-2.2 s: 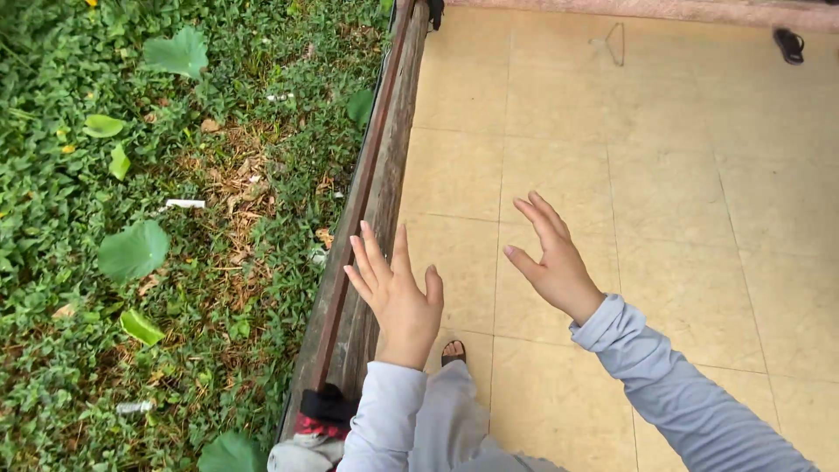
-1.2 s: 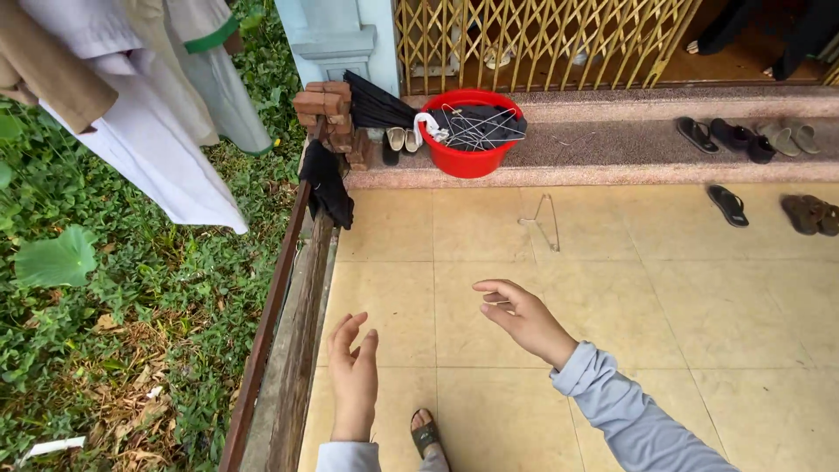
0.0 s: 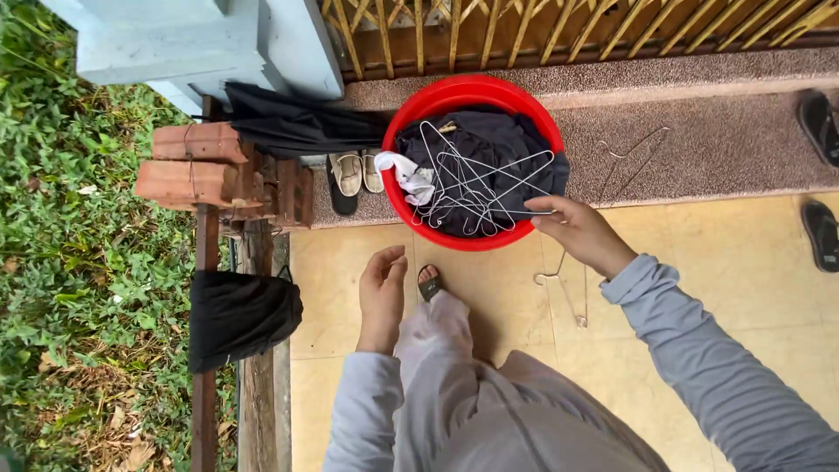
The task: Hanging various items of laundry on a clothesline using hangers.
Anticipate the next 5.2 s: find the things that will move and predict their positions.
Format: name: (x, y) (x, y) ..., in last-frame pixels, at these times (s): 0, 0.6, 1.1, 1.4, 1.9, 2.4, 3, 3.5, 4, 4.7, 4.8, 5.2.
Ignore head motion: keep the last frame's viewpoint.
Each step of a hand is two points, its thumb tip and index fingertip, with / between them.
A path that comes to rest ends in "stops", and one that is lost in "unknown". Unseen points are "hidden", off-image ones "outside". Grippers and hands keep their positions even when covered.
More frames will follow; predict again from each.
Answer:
beige clothespin: (447, 128) (447, 128) (448, 128) (457, 130) (406, 172) (347, 208) (4, 311) hidden hidden hidden hidden hidden
left hand: (402, 257)/(402, 245) (423, 216)/(425, 211) (425, 195)/(428, 194) (415, 202)/(419, 200) (407, 231)/(410, 228) (351, 223)/(351, 223) outside outside outside (215, 310)/(227, 293) (283, 286)/(294, 274) (407, 235)/(415, 232)
right hand: (533, 219)/(526, 203) (519, 191)/(515, 185) (459, 141)/(455, 130) (465, 147)/(463, 138) (411, 183)/(412, 180) (365, 215)/(348, 209) outside unknown

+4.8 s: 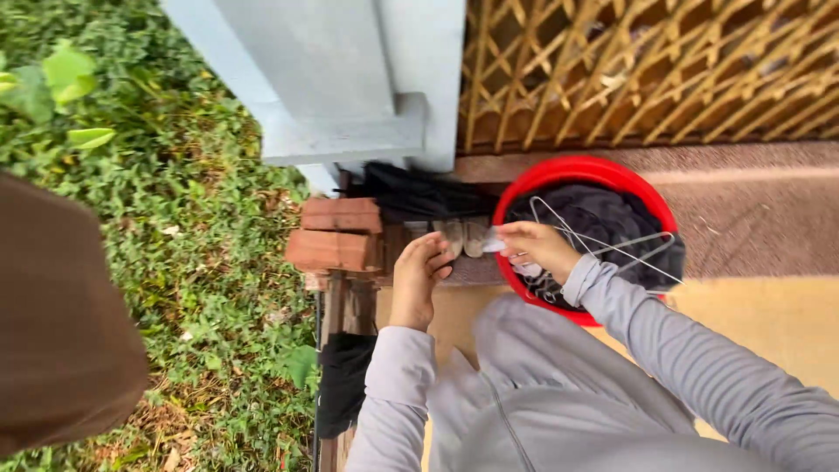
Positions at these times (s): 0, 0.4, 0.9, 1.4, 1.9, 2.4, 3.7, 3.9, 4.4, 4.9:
dark gray trousers: (600, 229) (600, 229) (590, 198) (613, 180) (767, 149) (616, 70) (347, 208) (308, 221) (278, 265) (276, 284)
bunch of wire hangers: (587, 249) (587, 249) (587, 249) (587, 249) (624, 244) (556, 211) stops
left hand: (428, 242)/(437, 233) (539, 220)/(546, 218) (585, 199)/(589, 202) (591, 200)/(594, 202) (616, 193)/(618, 192) (687, 86)/(642, 29) (208, 166)/(209, 159) (153, 184)/(153, 182) (78, 283)/(77, 281) (103, 337)/(62, 331)
right hand: (507, 241)/(499, 234) (635, 247)/(625, 242) (648, 190)/(657, 179) (704, 145)/(704, 146) outside outside (285, 171)/(247, 143) (258, 156)/(244, 144) (257, 192)/(243, 166) (212, 238)/(203, 223)

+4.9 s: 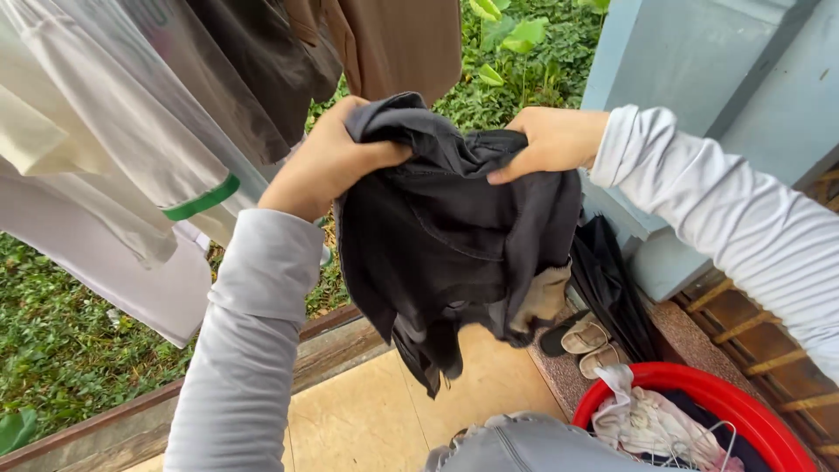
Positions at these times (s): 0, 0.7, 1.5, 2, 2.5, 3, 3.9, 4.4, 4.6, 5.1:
dark gray trousers: (452, 236) (460, 229) (449, 217) (429, 256) (409, 265) (402, 268) (443, 287) (522, 297) (542, 316) (549, 335)
left hand: (401, 147)/(391, 114) (432, 144)/(435, 131) (428, 165)/(426, 148) (388, 186)/(384, 171) (364, 208)/(359, 198) (360, 236)/(345, 224) (428, 247)/(417, 229) (499, 264)/(498, 233) (524, 276)/(525, 245) (548, 277)/(553, 254)
right hand: (501, 180)/(507, 164) (481, 146)/(476, 132) (468, 127)/(457, 119) (444, 185)/(447, 165) (419, 206)/(416, 189) (395, 216)/(387, 201) (460, 227)/(460, 206) (554, 263)/(561, 238) (579, 276)/(598, 232) (590, 302)/(601, 269)

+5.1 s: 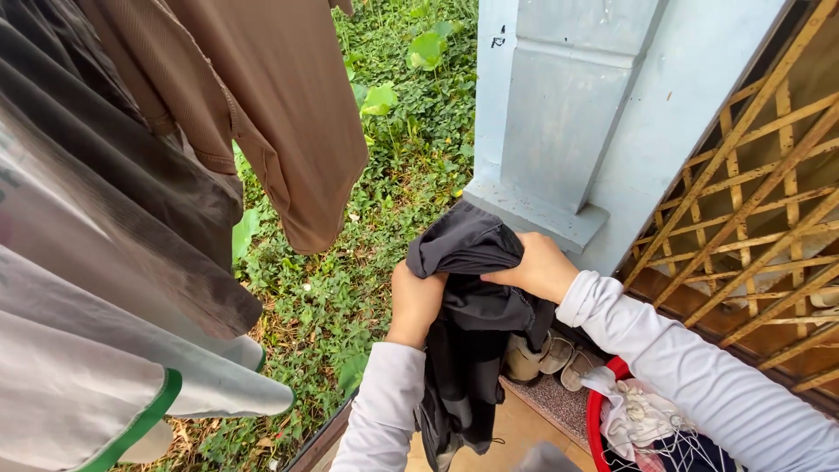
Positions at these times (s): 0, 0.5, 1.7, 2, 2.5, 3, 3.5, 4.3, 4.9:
dark gray trousers: (469, 315) (484, 303) (597, 337) (598, 314) (613, 325) (570, 337) (654, 378) (667, 385) (766, 432)
left hand: (449, 267)/(446, 247) (454, 274)/(447, 253) (603, 284)/(615, 260) (610, 296)/(620, 242) (605, 302)/(608, 274) (567, 258)/(561, 253) (761, 275)/(746, 281) (657, 230)/(653, 251) (728, 400)/(722, 353)
right hand: (488, 273)/(486, 244) (494, 268)/(493, 226) (643, 307)/(643, 226) (639, 289)/(631, 272) (773, 230)/(743, 240) outside (741, 380)/(742, 329) outside outside

